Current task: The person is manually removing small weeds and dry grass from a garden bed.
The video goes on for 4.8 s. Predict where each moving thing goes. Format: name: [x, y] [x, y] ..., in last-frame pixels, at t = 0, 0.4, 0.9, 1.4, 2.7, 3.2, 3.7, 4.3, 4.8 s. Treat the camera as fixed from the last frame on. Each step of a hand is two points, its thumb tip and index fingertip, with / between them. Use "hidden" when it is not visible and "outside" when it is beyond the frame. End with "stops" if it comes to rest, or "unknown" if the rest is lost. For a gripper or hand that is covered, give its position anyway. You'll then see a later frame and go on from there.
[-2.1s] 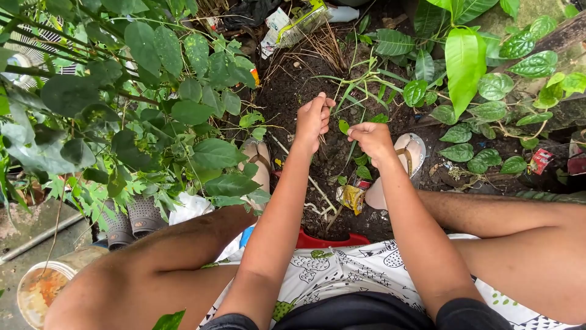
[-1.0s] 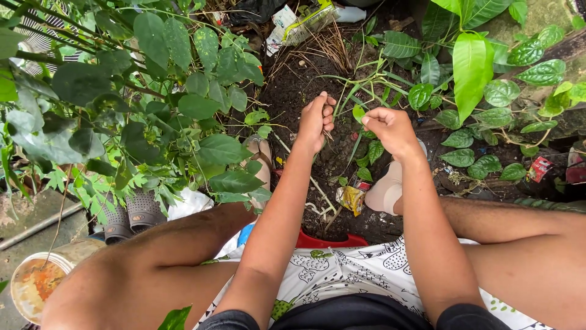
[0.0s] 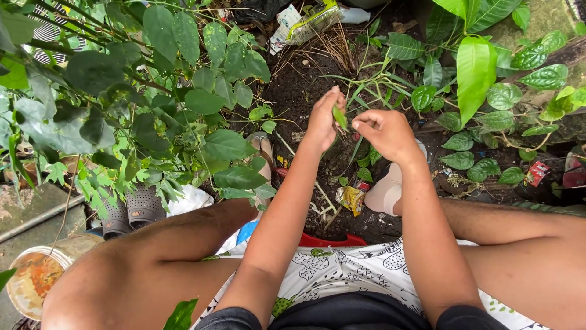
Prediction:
bunch of pulled weeds and grass: [338, 128] [328, 123] [322, 127] [324, 130] [330, 123] [322, 123] stops
small green weed leaf: [340, 117] [325, 116] hidden hidden hidden hidden hidden hidden hidden
left hand: [335, 85]/[343, 100] [315, 84]/[325, 94] [315, 89]/[324, 92] [320, 89]/[330, 93] [323, 90]/[341, 101] [312, 88]/[332, 99] [312, 90]/[330, 100] [310, 92]/[330, 101] [309, 94]/[328, 101]
right hand: [357, 122]/[353, 119] [364, 129]/[360, 120] [346, 123]/[346, 118] [357, 121]/[356, 119] [368, 116]/[364, 112] [350, 131]/[353, 126] [346, 128]/[349, 128] [350, 127]/[349, 126] [363, 120]/[360, 117]

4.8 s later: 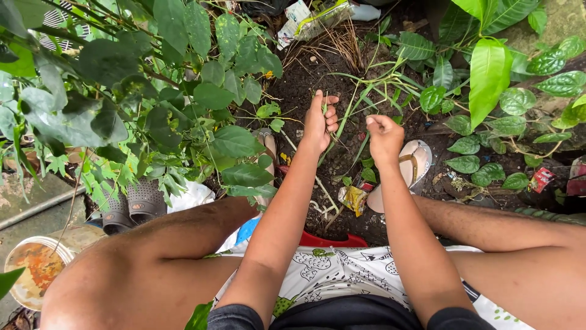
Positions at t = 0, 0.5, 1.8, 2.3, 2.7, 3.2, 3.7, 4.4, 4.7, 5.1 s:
bunch of pulled weeds and grass: [329, 124] [341, 122] [370, 116] [370, 125] [369, 124] [370, 124] [372, 113] [368, 108] stops
left hand: [318, 91]/[337, 99] [323, 88]/[354, 101] [366, 71]/[373, 85] [385, 79]/[385, 98] [377, 84]/[390, 95] [380, 90]/[389, 89] [378, 83]/[380, 71] [372, 83]/[371, 70] [369, 85]/[368, 73] [368, 86]/[368, 73]
right hand: [372, 120]/[369, 116] [348, 111]/[348, 107] [398, 105]/[407, 97] [396, 115]/[395, 107] [395, 117]/[398, 107] [398, 107]/[396, 97] [402, 96]/[394, 101] [385, 95]/[390, 97] [383, 95]/[389, 97] [388, 100]/[390, 101]

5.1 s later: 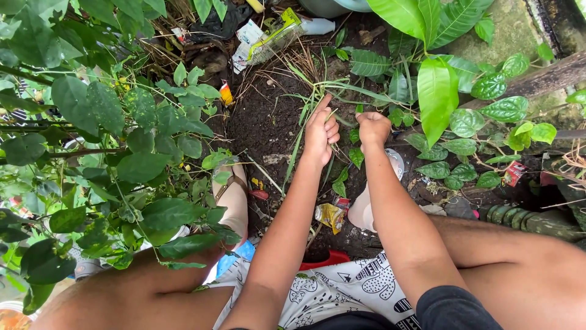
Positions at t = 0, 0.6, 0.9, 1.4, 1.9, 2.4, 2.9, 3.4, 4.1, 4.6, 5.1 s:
bunch of pulled weeds and grass: [331, 134] [327, 134] [323, 130] [338, 134] [330, 134] [330, 139] [326, 134] [329, 137] [321, 143] [293, 146] [307, 144]
narrow green weed leaf: [359, 109] [355, 111] [354, 107] [339, 121] [331, 127] [330, 139] hidden hidden hidden hidden hidden
left hand: [329, 110]/[329, 95] [324, 109]/[327, 95] [316, 105]/[329, 99] [328, 101]/[347, 110] [319, 102]/[329, 114] [322, 106]/[334, 114] [321, 100]/[335, 92] [327, 104]/[334, 92] [322, 108]/[335, 115] [303, 115]/[317, 108] [315, 107]/[323, 106]
right hand: [356, 114]/[359, 114] [354, 116]/[357, 115] [356, 118]/[359, 113] [346, 139]/[346, 131] [350, 131]/[348, 124] [386, 113]/[380, 106] [354, 125]/[353, 122] [360, 124]/[358, 119] [357, 120]/[351, 116] [373, 110]/[369, 103] [381, 101]/[398, 76]

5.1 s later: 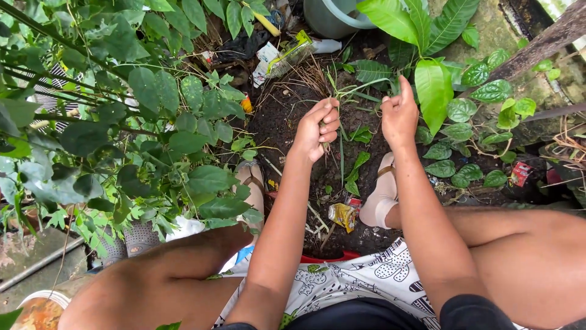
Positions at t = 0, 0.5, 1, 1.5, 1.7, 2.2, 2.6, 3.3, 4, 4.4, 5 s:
bunch of pulled weeds and grass: [324, 136] [343, 139] [342, 111] [355, 114] [353, 115] [336, 115] [334, 124] [337, 121] [316, 117] [316, 122] [313, 125]
long grass blade: hidden [374, 94] [373, 95] [375, 102] [375, 104] [378, 102] [372, 97] [380, 93] [340, 117] [332, 123] [331, 126]
left hand: [330, 104]/[337, 102] [357, 104]/[366, 101] [358, 98]/[361, 87] [370, 107]/[376, 103] [366, 108]/[372, 106] [353, 106]/[358, 98] [346, 95]/[355, 92] [364, 112]/[363, 112] [314, 88]/[316, 98] [308, 90]/[321, 79] [303, 92]/[316, 80]
right hand: [387, 100]/[401, 78] [384, 106]/[377, 107] [383, 109]/[381, 104] [385, 107]/[380, 108] [381, 109]/[378, 112] [408, 100]/[402, 99] [394, 98]/[390, 88] [403, 78]/[407, 71] [364, 133]/[361, 121] [351, 132]/[351, 104] [349, 130]/[346, 97]

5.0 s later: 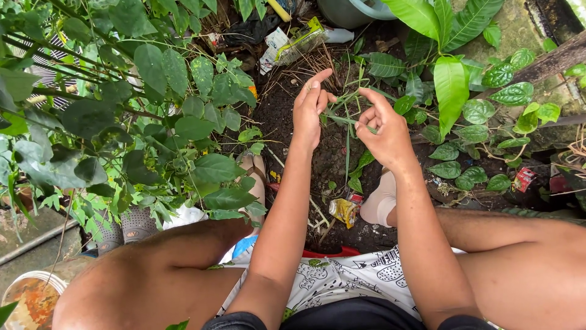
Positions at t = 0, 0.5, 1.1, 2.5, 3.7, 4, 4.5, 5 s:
bunch of pulled weeds and grass: [323, 117] [316, 119] [349, 118] [281, 118] [316, 113] [329, 109] [355, 110] [356, 111]
long grass blade: [342, 120] [334, 127] [361, 113] hidden hidden hidden hidden hidden
left hand: [315, 83]/[330, 71] [299, 83]/[312, 74] [355, 105]/[360, 123] [266, 87]/[275, 113] [333, 93]/[325, 112] [349, 101]/[353, 96] [369, 111]/[375, 103] [372, 107]/[376, 104]
right hand: [361, 126]/[361, 90] [357, 138]/[351, 130] [368, 116]/[370, 103] [358, 111]/[357, 109] [379, 113]/[372, 108] [383, 111]/[377, 105] [380, 113]/[378, 109] [380, 116]/[380, 111]

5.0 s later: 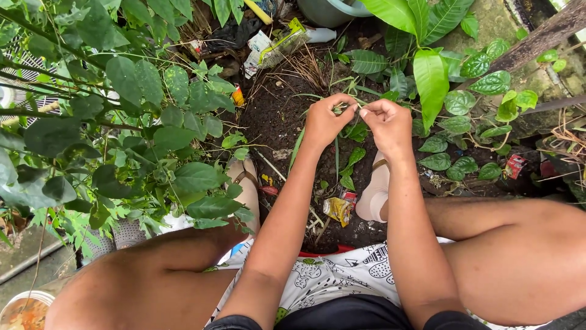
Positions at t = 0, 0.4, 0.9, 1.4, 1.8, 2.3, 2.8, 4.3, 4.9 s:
bunch of pulled weeds and grass: [339, 109] [320, 97] [310, 107] [301, 108] [298, 119] [306, 108] [308, 118] stops
left hand: [354, 104]/[358, 100] [335, 95]/[337, 90] [331, 96]/[335, 94] [290, 84]/[309, 93] [269, 88]/[291, 90] [306, 93]/[321, 99] [312, 100]/[316, 116] [326, 110]/[329, 112] [320, 110]/[318, 106]
right hand: [364, 112]/[364, 107] [367, 109]/[364, 103] [343, 112]/[346, 101] [325, 120]/[324, 115] [323, 133]/[318, 127] [333, 121]/[332, 116] [373, 103]/[369, 98] [346, 121]/[341, 122] [344, 122]/[339, 122]

